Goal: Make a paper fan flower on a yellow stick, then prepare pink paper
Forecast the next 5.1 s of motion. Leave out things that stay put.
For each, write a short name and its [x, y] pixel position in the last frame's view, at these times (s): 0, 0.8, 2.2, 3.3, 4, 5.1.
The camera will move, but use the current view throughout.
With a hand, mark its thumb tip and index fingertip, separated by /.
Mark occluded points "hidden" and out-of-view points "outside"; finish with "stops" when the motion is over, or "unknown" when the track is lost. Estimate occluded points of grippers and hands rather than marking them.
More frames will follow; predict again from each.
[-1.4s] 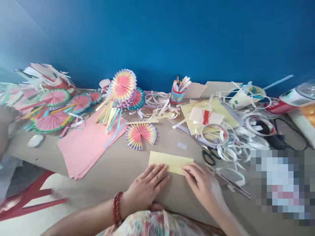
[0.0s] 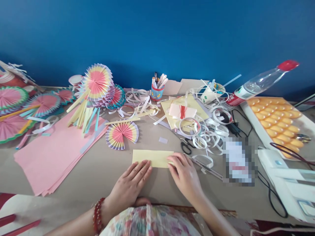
folded yellow paper strip: [153, 159] [153, 159] [156, 166] [158, 166] [155, 163] [153, 163]
left hand: [151, 208]/[152, 168] [150, 202]/[151, 167] [127, 178]/[134, 166] [151, 175]/[148, 169] [145, 163]/[143, 164] [156, 211]/[158, 176]
right hand: [172, 163]/[168, 161] [182, 173]/[170, 167] [173, 166]/[162, 161] [165, 172]/[163, 174] [165, 164]/[167, 167] [167, 163]/[170, 167]

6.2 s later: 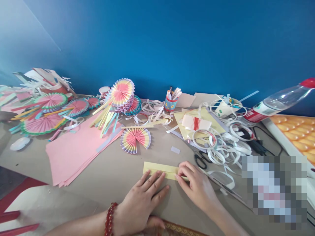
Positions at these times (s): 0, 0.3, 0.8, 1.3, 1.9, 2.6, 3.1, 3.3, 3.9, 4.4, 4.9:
left hand: [165, 232]/[170, 187] [165, 232]/[170, 187] [166, 231]/[170, 187] [165, 230]/[170, 188] [166, 234]/[171, 187] [166, 235]/[171, 189] [172, 219]/[171, 178] [155, 212]/[154, 175] [152, 180]/[157, 175] [151, 173]/[153, 173] [147, 172]/[147, 175]
right hand: [181, 173]/[182, 178] [181, 174]/[182, 179] [181, 173]/[182, 178] [181, 174]/[182, 178] [175, 183]/[171, 181] [192, 191]/[182, 179] [182, 187]/[173, 178] [183, 186]/[173, 179] [181, 184]/[174, 179] [183, 178]/[179, 180] [183, 180]/[181, 181]

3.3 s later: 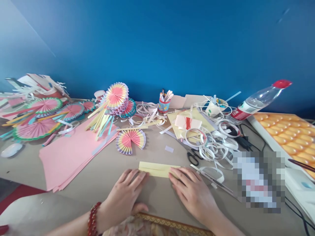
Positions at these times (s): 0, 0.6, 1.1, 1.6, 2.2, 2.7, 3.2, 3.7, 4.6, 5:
left hand: [150, 209]/[150, 174] [148, 178]/[152, 173] [147, 172]/[148, 172] [142, 171]/[142, 174] [142, 166]/[141, 170] stops
right hand: [176, 183]/[168, 176] [175, 181]/[168, 177] [177, 175]/[173, 177] [177, 177]/[175, 178] [181, 171]/[181, 175] [181, 171]/[181, 175] [180, 170]/[182, 175] [180, 171]/[181, 176] [182, 171]/[183, 175] [183, 171]/[183, 175]

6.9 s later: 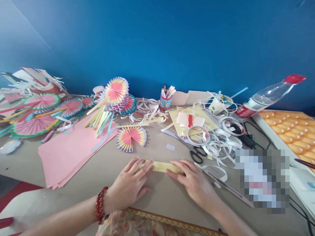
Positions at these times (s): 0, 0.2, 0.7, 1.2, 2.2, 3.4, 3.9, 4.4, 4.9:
folded yellow paper strip: [160, 167] [161, 167] [160, 167] [162, 167] [164, 167] [162, 168] [169, 165] [167, 176] [165, 171]
left hand: [149, 187]/[154, 168] [152, 202]/[153, 167] [146, 197]/[146, 165] [155, 209]/[159, 167] unknown
right hand: [183, 174]/[167, 171] [185, 174]/[167, 171] [185, 174]/[167, 171] [182, 174]/[167, 172] [181, 178]/[172, 172] [195, 181]/[183, 176] [182, 175]/[175, 167] [186, 178]/[179, 177] [176, 174]/[174, 175]

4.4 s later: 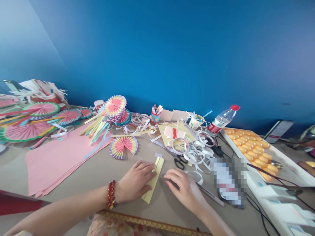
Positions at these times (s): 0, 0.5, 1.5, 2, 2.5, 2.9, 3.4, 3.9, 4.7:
left hand: [151, 186]/[157, 175] [145, 186]/[151, 179] [138, 173]/[137, 176] stops
right hand: [169, 179]/[164, 179] [162, 178]/[160, 180] [163, 176]/[165, 181] [164, 176]/[167, 181] [169, 176]/[169, 179] [170, 176]/[169, 178] [169, 176]/[170, 179] [170, 177]/[170, 179] [171, 178]/[163, 176]

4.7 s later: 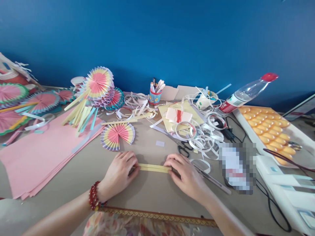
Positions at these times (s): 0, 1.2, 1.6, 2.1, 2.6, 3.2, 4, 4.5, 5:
folded yellow paper strip: [153, 168] [145, 168] [145, 167] [145, 168] [146, 168] [148, 168] [152, 169] stops
left hand: [136, 165]/[135, 169] [129, 164]/[127, 169] [128, 165]/[127, 168] [123, 166]/[142, 163] [122, 174]/[137, 168] [138, 209]/[150, 171] [137, 213]/[150, 171] [137, 213]/[150, 170] unknown
right hand: [175, 170]/[166, 169] [169, 174]/[151, 170] [168, 173]/[151, 170] [166, 173]/[152, 170] [165, 174]/[151, 170] [163, 175]/[151, 171] [177, 178]/[161, 171] [167, 167]/[170, 173] [167, 175]/[156, 171]

